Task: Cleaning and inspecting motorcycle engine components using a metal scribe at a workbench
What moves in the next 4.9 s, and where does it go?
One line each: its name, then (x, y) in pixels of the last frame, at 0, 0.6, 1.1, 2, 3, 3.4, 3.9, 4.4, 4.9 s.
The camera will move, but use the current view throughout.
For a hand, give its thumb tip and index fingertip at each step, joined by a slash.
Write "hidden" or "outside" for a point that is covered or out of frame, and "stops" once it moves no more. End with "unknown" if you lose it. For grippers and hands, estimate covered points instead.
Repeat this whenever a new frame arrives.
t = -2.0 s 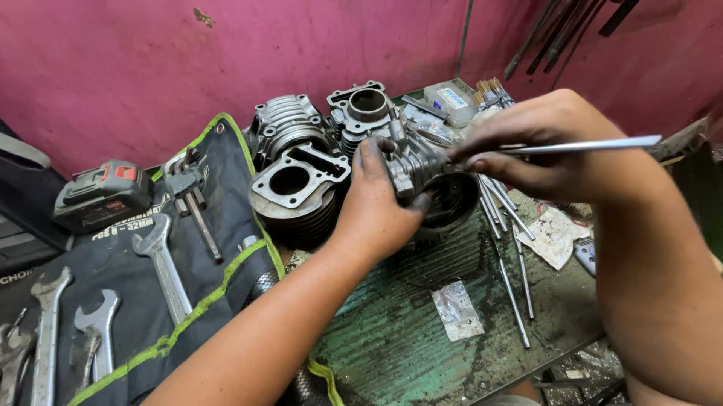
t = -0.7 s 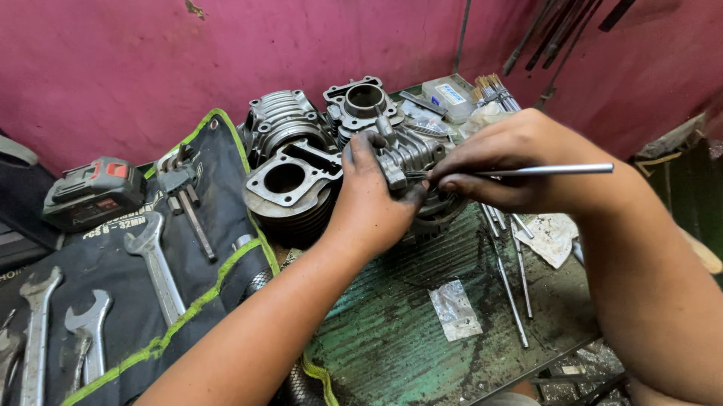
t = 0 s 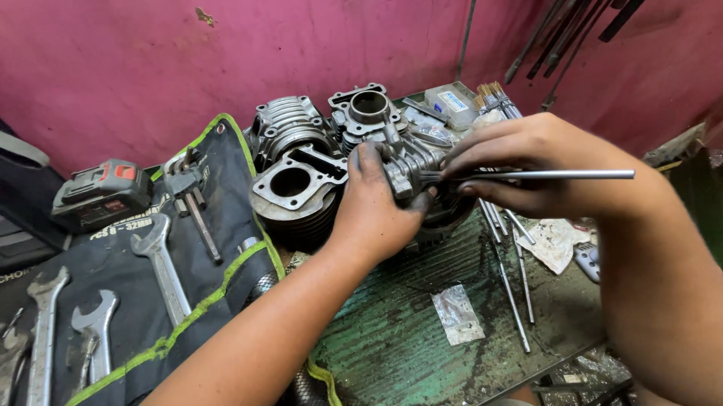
finned metal cylinder head with pipes: (423, 189) (433, 192) (441, 195) (439, 194) (441, 192) (442, 189) (425, 187) (428, 185) (440, 199)
long thin metal scribe: (529, 175) (480, 150) (508, 152) (508, 160) (560, 128) (569, 106) (532, 190) (550, 191) (605, 149)
left hand: (429, 193)/(386, 156) (451, 218)/(399, 147) (453, 230)/(404, 143) (458, 236)/(396, 145) (441, 239)/(395, 146) (446, 239)/(405, 138) (426, 235)/(411, 142) (429, 235)/(410, 141) (445, 289)/(445, 158)
right hand: (468, 193)/(444, 179) (440, 173)/(425, 157) (453, 164)/(443, 149) (450, 177)/(443, 170) (484, 162)/(480, 154) (495, 117)/(495, 112) (492, 183)/(467, 166) (501, 198)/(474, 195) (527, 176)/(507, 166)

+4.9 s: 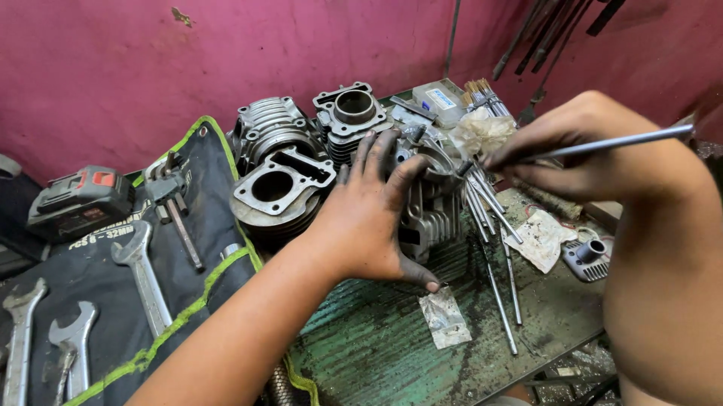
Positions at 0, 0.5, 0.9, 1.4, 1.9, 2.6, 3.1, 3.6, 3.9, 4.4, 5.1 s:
finned metal cylinder head with pipes: (423, 201) (429, 213) (430, 216) (410, 193) (418, 199) (412, 197) stops
long thin metal scribe: (585, 148) (563, 144) (588, 163) (532, 160) (503, 146) (539, 186) (508, 190) (528, 184) (517, 127) (463, 164) (467, 142)
left hand: (429, 292)/(426, 159) (429, 258)/(416, 138) (431, 255)/(409, 165) (415, 220)/(384, 147) (426, 249)/(395, 155) (424, 227)/(377, 132) (405, 218)/(384, 134) (393, 213)/(376, 115) (387, 206)/(371, 121) (382, 205)/(381, 132) (390, 190)/(394, 143)
right hand: (508, 177)/(488, 166) (501, 163)/(484, 147) (510, 196)/(488, 195) (474, 181)/(456, 180) (452, 167)/(431, 160) (488, 202)/(454, 194) (465, 200)/(435, 186) (475, 206)/(442, 195) (462, 163)/(437, 151) (435, 179)/(411, 177) (435, 158)/(417, 148)

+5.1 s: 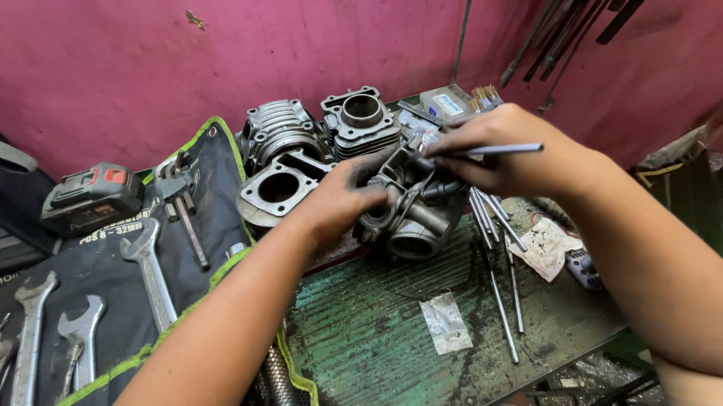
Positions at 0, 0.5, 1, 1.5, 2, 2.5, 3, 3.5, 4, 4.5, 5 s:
long thin metal scribe: (474, 150) (484, 171) (489, 165) (486, 171) (480, 177) (479, 180) (486, 167) (495, 165) (500, 158) (510, 148) (511, 153)
left hand: (396, 196)/(402, 148) (420, 209)/(411, 158) (412, 213)/(410, 157) (414, 220)/(392, 175) (406, 216)/(401, 189) (429, 197)/(388, 153) (426, 195)/(387, 169) (415, 199)/(392, 161) (443, 210)/(369, 170) (434, 213)/(372, 161) (434, 213)/(370, 161)
right hand: (442, 165)/(424, 154) (448, 174)/(414, 168) (449, 167)/(421, 160) (447, 183)/(420, 172) (453, 186)/(425, 182) (454, 186)/(426, 182) (437, 170)/(421, 157) (439, 160)/(426, 145) (457, 162)/(434, 147) (467, 148)/(448, 140) (462, 166)/(445, 157)

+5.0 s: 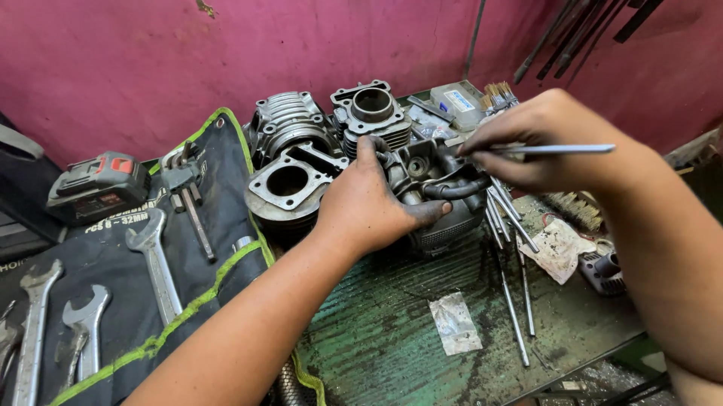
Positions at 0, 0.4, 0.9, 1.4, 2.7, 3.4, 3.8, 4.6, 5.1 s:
long thin metal scribe: (529, 149) (493, 177) (501, 167) (492, 170) (501, 167) (490, 156) (494, 155) (501, 151) (492, 150)
left hand: (447, 210)/(381, 156) (463, 226)/(386, 134) (450, 222)/(392, 125) (442, 228)/(401, 116) stops
right hand: (476, 162)/(459, 153) (452, 178)/(427, 152) (455, 163)/(433, 152) (445, 179)/(430, 169) (451, 177)/(437, 171) (444, 167)/(433, 158) (445, 167)/(443, 161) (456, 166)/(453, 161) (454, 162)/(452, 155)

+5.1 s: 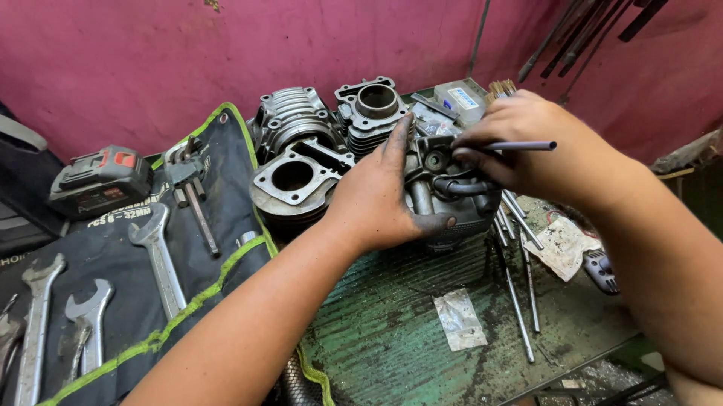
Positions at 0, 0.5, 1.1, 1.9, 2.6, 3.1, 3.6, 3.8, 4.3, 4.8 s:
long thin metal scribe: (499, 145) (501, 140) (515, 155) (513, 148) (537, 137) (535, 137) (540, 143) (519, 149) (527, 137) (561, 121)
left hand: (452, 221)/(408, 110) (451, 219)/(408, 109) (461, 223)/(413, 116) (462, 245)/(409, 123) (466, 230)/(409, 126) (467, 215)/(402, 116) (463, 212)/(400, 111) stops
right hand: (461, 158)/(459, 151) (459, 146)/(455, 140) (475, 171)/(459, 156) (466, 170)/(453, 154) (468, 158)/(456, 144) (494, 150)/(475, 142) (500, 153)/(473, 146) (479, 163)/(455, 145) (484, 153)/(461, 140) (503, 148)/(484, 134)

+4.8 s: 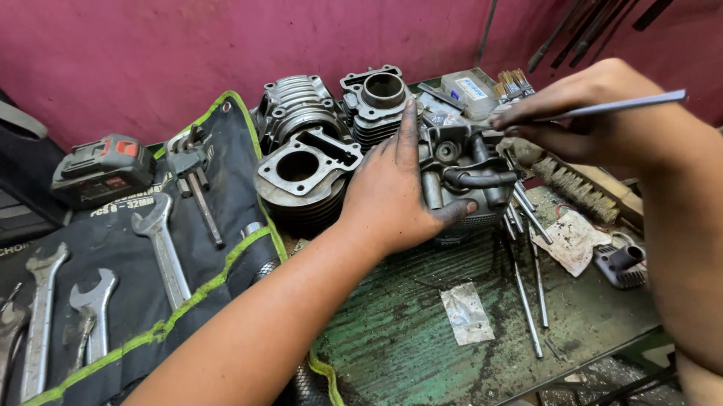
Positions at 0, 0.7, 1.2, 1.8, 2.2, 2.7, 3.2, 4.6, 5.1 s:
long thin metal scribe: (578, 112) (597, 110) (611, 96) (524, 139) (511, 132) (496, 130) (480, 158) (487, 141) (488, 137)
left hand: (473, 206)/(408, 96) (457, 207)/(416, 96) (455, 207)/(420, 93) (445, 228)/(412, 87) stops
right hand: (517, 139)/(497, 124) (544, 139)/(524, 129) (541, 134)/(528, 114) (475, 144)/(448, 127) (458, 139)/(441, 125) (445, 138)/(435, 130) (428, 170)/(415, 164) (447, 151)/(447, 141) (452, 154)/(448, 152)

